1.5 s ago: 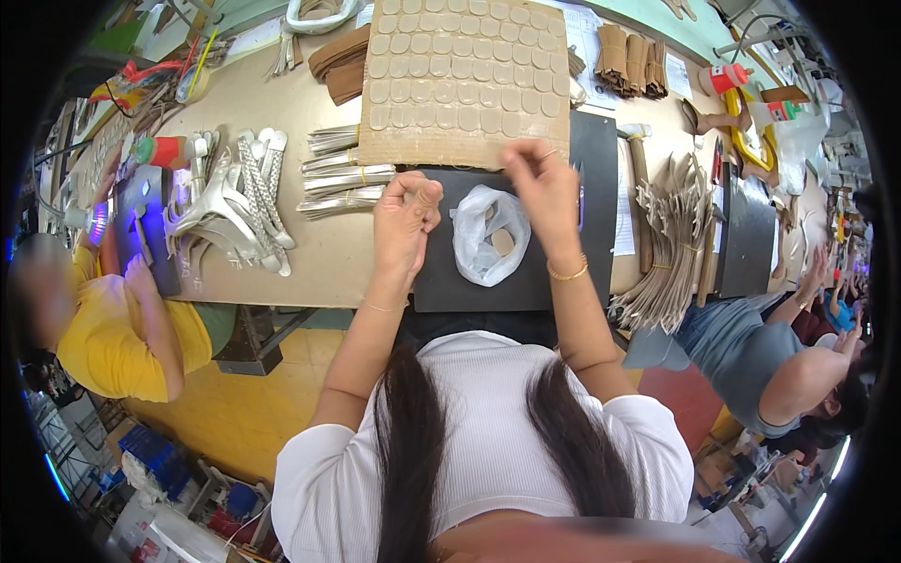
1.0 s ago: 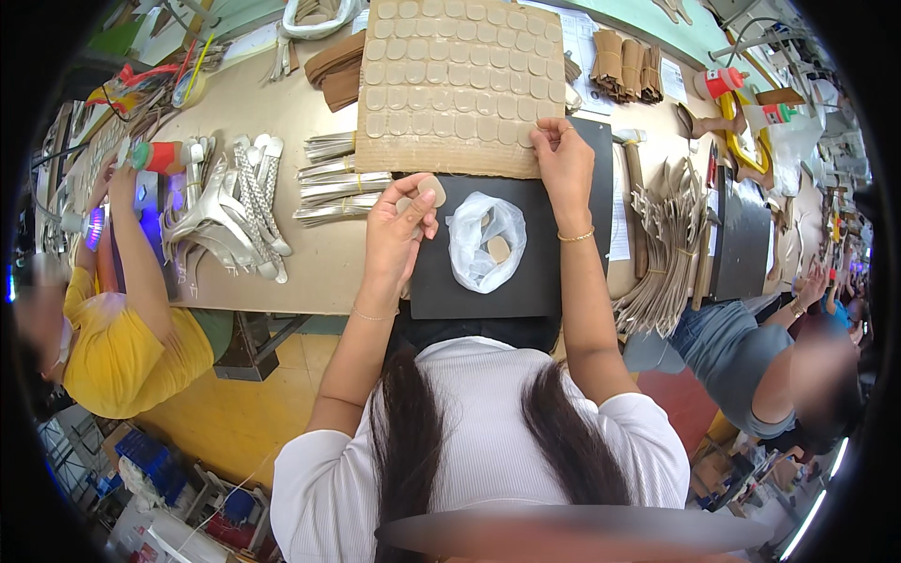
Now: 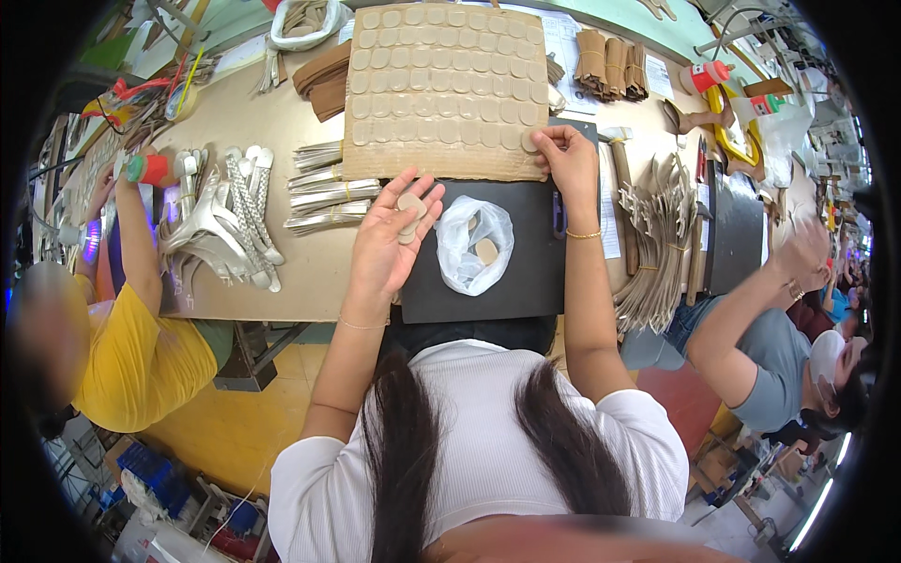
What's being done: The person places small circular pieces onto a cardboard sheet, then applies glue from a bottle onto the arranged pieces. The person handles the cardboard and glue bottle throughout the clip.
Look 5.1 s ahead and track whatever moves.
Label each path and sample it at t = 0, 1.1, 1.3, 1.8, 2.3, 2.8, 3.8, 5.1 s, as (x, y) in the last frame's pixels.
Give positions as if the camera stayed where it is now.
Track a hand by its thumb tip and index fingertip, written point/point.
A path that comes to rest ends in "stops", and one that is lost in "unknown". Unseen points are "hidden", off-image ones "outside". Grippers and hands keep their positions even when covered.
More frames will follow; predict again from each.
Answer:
round beige piece: hidden hidden hidden hidden (350, 197) (358, 163) (360, 162) (352, 159)
round beige piece: hidden (442, 219) (445, 229) (425, 225) (417, 191) (384, 162) (377, 159) (372, 158)
left hand: (414, 204)/(415, 171) (426, 225)/(430, 199) (437, 249)/(437, 208) (428, 241)/(422, 209) (356, 185)/(353, 180) (355, 161)/(349, 158) (356, 161)/(346, 160) (360, 210)/(366, 174)
right hand: (536, 135)/(540, 138) (446, 216)/(448, 201) (449, 221)/(446, 204) (435, 227)/(430, 210) (417, 180)/(419, 169) (390, 158)/(395, 147) (381, 157)/(382, 153) (375, 191)/(373, 184)

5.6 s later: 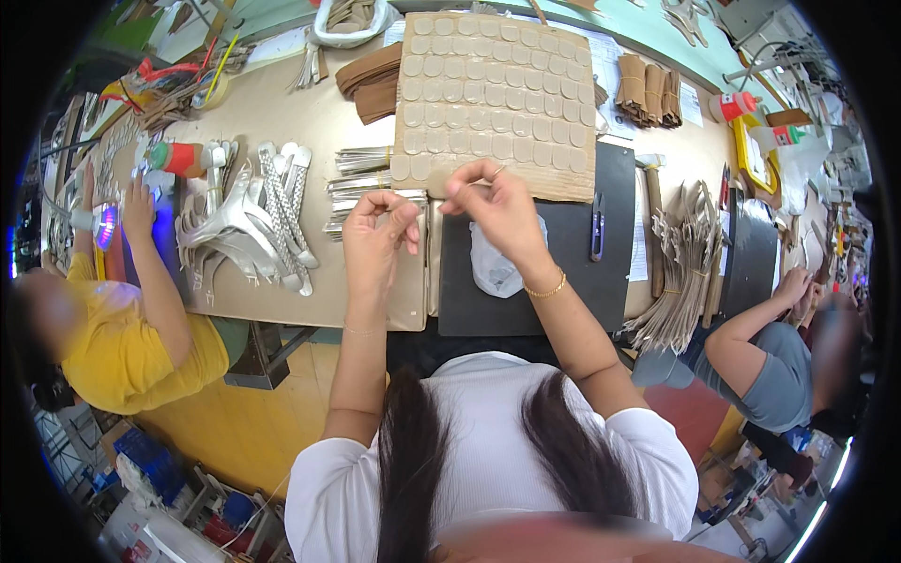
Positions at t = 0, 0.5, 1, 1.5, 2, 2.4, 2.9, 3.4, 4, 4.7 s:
round beige piece: (439, 184) (444, 167) (463, 158) (448, 171) (444, 167) stops
round beige piece: hidden (401, 186) (404, 187) (400, 190) (403, 189) (425, 187) (472, 171) (467, 168) stops
round beige piece: hidden hidden hidden hidden hidden hidden (375, 201) (388, 203) (435, 215) (484, 173)
left hand: (410, 203)/(404, 194) (397, 189)/(395, 177) (402, 192)/(404, 178) (400, 194)/(402, 181) (400, 192)/(397, 176) (409, 193)/(407, 186) (384, 204)/(371, 166) (395, 205)/(390, 200) (418, 212)/(435, 203) (445, 214)/(439, 204)
right hand: (450, 188)/(452, 183) (450, 165)/(454, 150) (465, 160)/(459, 150) (457, 159)/(457, 151) (451, 153)/(453, 145) (436, 190)/(440, 185) (478, 163)/(477, 156) (472, 159)/(475, 151) (447, 217)/(438, 195) (492, 164)/(498, 159)

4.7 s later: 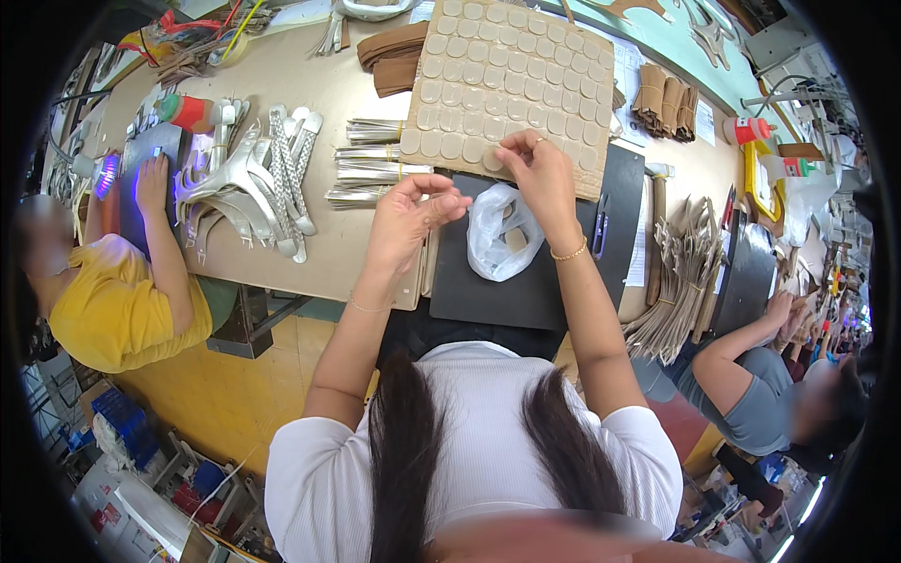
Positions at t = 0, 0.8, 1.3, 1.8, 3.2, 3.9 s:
round beige piece: hidden (442, 193) (524, 167) (517, 162) stops
small stack of round beige pieces: (515, 241) (515, 241) (515, 241) (515, 241) hidden (577, 236)
left hand: (451, 193)/(446, 184) (442, 196)/(428, 153) (493, 236)/(496, 218) (487, 236)/(497, 206) (495, 231)/(496, 208) (480, 219)/(470, 213)
right hand: (503, 151)/(510, 147) (491, 164)/(489, 149) (530, 163)/(530, 154) (519, 160)/(523, 149) (515, 281)/(505, 265) (567, 230)/(564, 223)

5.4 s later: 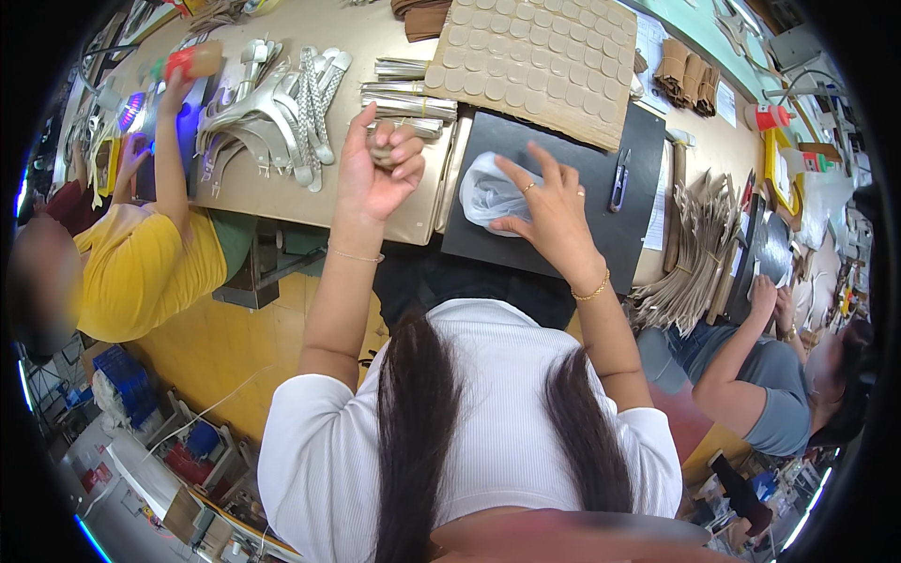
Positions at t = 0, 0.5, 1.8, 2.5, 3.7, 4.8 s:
small white plastic bag: (497, 194) (495, 189) (478, 155) (480, 126) (448, 138) outside
small stack of round beige pieces: (384, 149) hidden hidden (371, 191) hidden hidden
left hand: (378, 109)/(381, 138) (481, 178)/(477, 179) (442, 159)/(438, 142) (392, 147)/(399, 157) (438, 178)/(432, 192) (401, 58)/(414, 65)
right hand: (509, 212)/(513, 161) (500, 205)/(516, 143) (486, 160)/(475, 150) (487, 134)/(491, 124) (461, 159)/(447, 147) outside

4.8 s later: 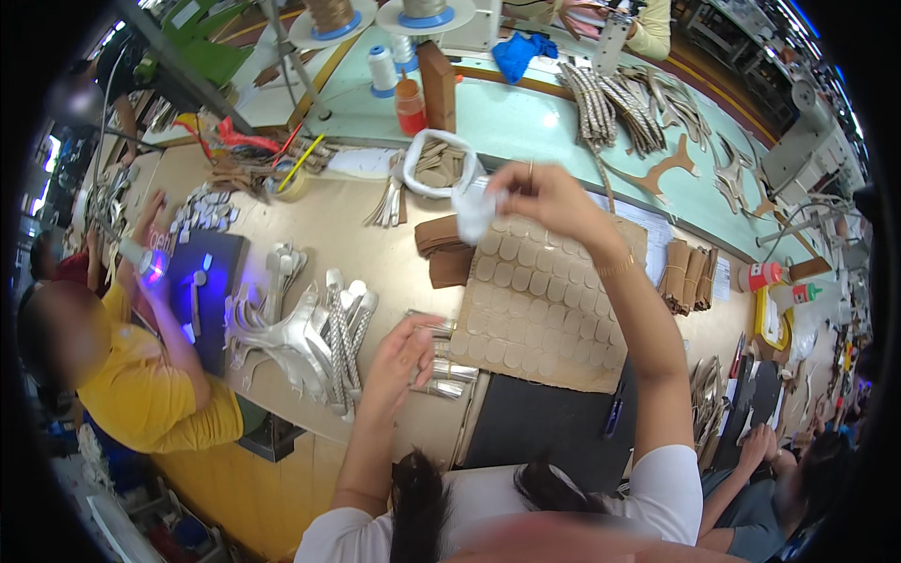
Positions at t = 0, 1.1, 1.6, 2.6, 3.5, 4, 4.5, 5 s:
small white plastic bag: (476, 210) (473, 383) (495, 424) (533, 448) (543, 441) (519, 432) (505, 407) (484, 379)
left hand: (430, 334)/(441, 334) (468, 384)/(480, 393) (494, 420)/(492, 414) (535, 441)/(529, 435) (539, 451)/(531, 428) (519, 430)/(509, 413) (468, 416)/(463, 409) (460, 403)/(451, 391)
right hand: (502, 206)/(490, 193) (494, 401)/(487, 398) (506, 432)/(506, 424) (544, 446)/(542, 440) (549, 444)/(548, 432) (517, 452)/(526, 442) (510, 414)/(513, 404) (490, 377)/(494, 372)

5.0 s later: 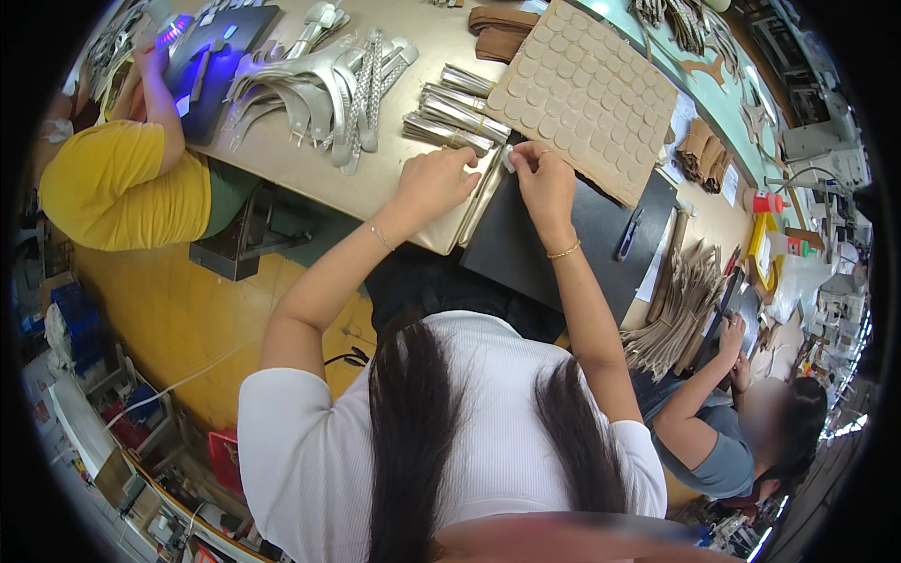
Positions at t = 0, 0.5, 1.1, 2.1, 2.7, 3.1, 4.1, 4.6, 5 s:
cardboard sheet with rows of round pieces: (586, 99) (587, 96) (624, 88) (618, 85) (596, 94) (572, 106) (581, 110) stops
small white plastic bag: (508, 158) (506, 152) (519, 137) (513, 125) hidden hidden hidden hidden hidden
round beige piece: (498, 99) (495, 102) hidden hidden (519, 88) (477, 127) (500, 124) (500, 124) hidden
round beige piece: (514, 108) (512, 110) hidden hidden (536, 99) (494, 133) (514, 131) (514, 131) hidden
round beige piece: (531, 118) (529, 120) hidden hidden (555, 110) (512, 141) (531, 138) (531, 138) hidden
round beige piece: (548, 128) (546, 131) hidden hidden (572, 122) (531, 149) (549, 147) (549, 147) hidden
round beige piece: (563, 139) (561, 141) hidden hidden (590, 136) (548, 157) (564, 155) (564, 155) hidden
round beige piece: (579, 151) (577, 152) hidden hidden (605, 149) (566, 167) (581, 163) (581, 163) hidden
left hand: (480, 174)/(471, 161) (496, 82)/(490, 75) (566, 25)/(559, 36) (563, 22)/(552, 30) (530, 59)/(512, 64) (494, 85)/(473, 84) (558, 188)/(577, 196) (549, 186)/(555, 199) (542, 191)/(544, 200)
right hand: (515, 155)/(519, 153) (507, 158)/(513, 160) (532, 138)/(533, 131) (523, 136)/(521, 136) (521, 150)/(517, 133) (499, 223)/(501, 206) (566, 222)/(569, 199) (572, 220)/(586, 196) (566, 217)/(570, 207)

